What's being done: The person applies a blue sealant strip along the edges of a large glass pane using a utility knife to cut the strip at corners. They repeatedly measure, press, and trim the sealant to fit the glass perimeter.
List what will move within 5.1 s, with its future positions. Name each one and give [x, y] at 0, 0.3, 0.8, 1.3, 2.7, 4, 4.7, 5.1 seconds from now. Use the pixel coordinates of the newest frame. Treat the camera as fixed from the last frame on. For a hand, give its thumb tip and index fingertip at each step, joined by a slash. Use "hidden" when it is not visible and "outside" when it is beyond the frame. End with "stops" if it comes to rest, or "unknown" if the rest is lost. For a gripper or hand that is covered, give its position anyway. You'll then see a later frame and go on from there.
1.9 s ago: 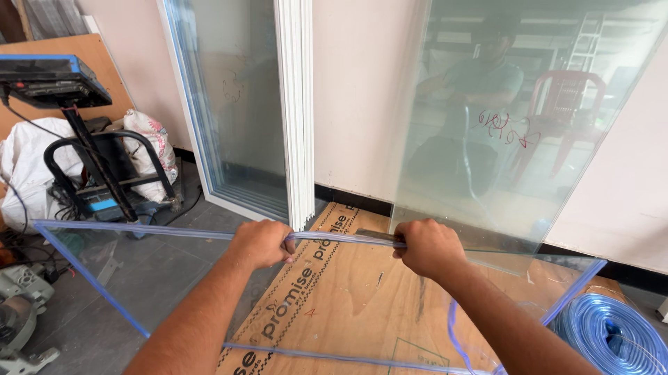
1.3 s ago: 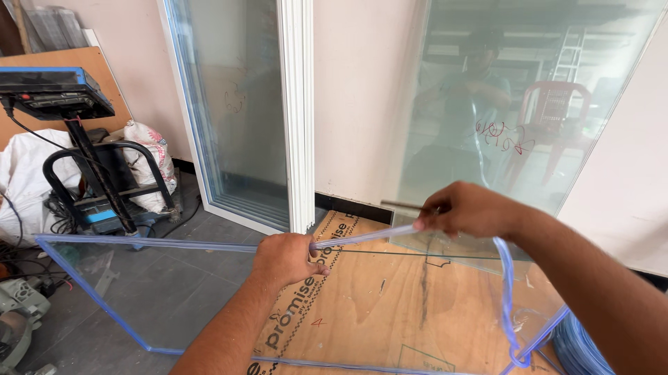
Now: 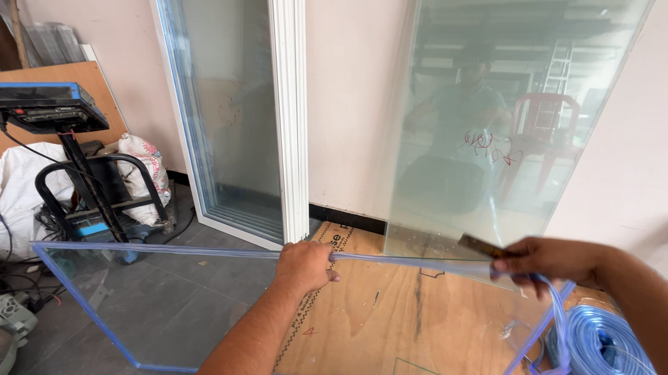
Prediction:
utility knife blade: [486, 248] [461, 214] [468, 229] [465, 237] [471, 238] [470, 232] [563, 198] [541, 193]
blue sealant strip: [397, 261] [390, 243] [402, 246] [416, 253] [402, 242] [378, 237] [450, 232] [461, 221]
large clear glass pane with blue edging: [318, 321] [302, 323] [307, 319] [313, 321] [299, 302] [313, 300] [337, 289] [345, 282]
left hand: [340, 281]/[329, 259] [351, 283]/[344, 250] [361, 274]/[347, 256] [381, 280]/[367, 259] [377, 272]/[370, 217] [324, 262]/[314, 229] [408, 265]/[387, 248] [432, 258]/[419, 230]
right hand: [490, 259]/[495, 275] [474, 225]/[473, 228] [478, 239]/[480, 242] [471, 249]/[476, 251] [472, 248]/[483, 247] [470, 245]/[481, 246] [553, 215]/[551, 223] [533, 203]/[529, 209]

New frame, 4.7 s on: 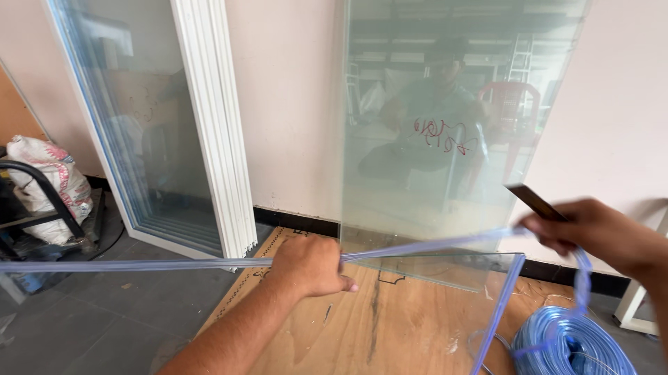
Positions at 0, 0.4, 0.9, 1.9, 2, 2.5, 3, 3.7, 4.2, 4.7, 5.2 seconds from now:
utility knife blade: [536, 204] [511, 199] [505, 207] [503, 219] [499, 224] [501, 219] [513, 221] [511, 232] [502, 230] [492, 235] [490, 233]
blue sealant strip: [407, 249] [420, 235] [423, 239] [445, 242] [442, 247] [457, 238] [484, 235] [487, 232] [484, 231] [479, 236] [475, 234]
large clear glass pane with blue edging: [266, 328] [277, 318] [287, 308] [301, 297] [304, 298] [308, 291] [309, 287] [316, 282] [332, 279] stops
left hand: [355, 294]/[332, 271] [384, 282]/[371, 247] [394, 281]/[369, 255] [417, 274]/[409, 237] [424, 281]/[412, 244] [441, 275]/[421, 251] [471, 268]/[454, 245] [482, 235]/[475, 229] [477, 233]/[472, 226] [477, 231]/[467, 224] [476, 233]/[463, 225]
right hand: [525, 225]/[524, 233] [502, 212]/[498, 218] [504, 222]/[503, 224] [508, 236]/[500, 233] [505, 236]/[500, 235] [507, 234]/[502, 229] [518, 237]/[509, 230] [510, 230]/[505, 223] [513, 252]/[512, 252] [503, 261]/[505, 261] [501, 254]/[503, 257]

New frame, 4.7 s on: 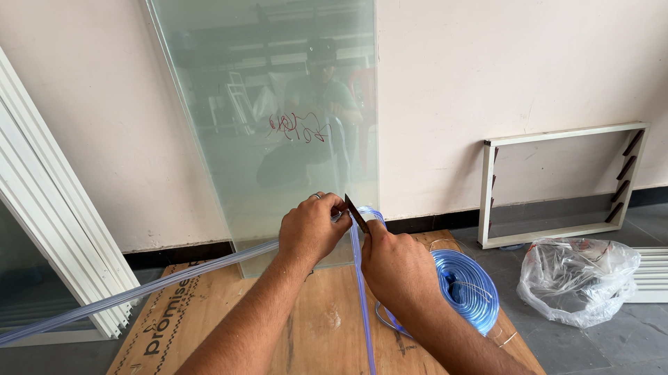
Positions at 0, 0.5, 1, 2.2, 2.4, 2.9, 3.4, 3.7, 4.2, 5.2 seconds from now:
utility knife blade: [357, 216] [356, 214] [348, 205] [350, 208] [356, 210] [349, 207] [357, 212] [351, 209] [360, 213] [349, 206]
right hand: [370, 238]/[376, 236] [368, 231]/[374, 232] [363, 226]/[368, 226] [362, 223]/[365, 226] [369, 225]/[372, 230] [361, 223]/[366, 230] [368, 222]/[370, 230] [358, 220]/[365, 227] [369, 224]/[372, 233] [362, 217]/[360, 227]

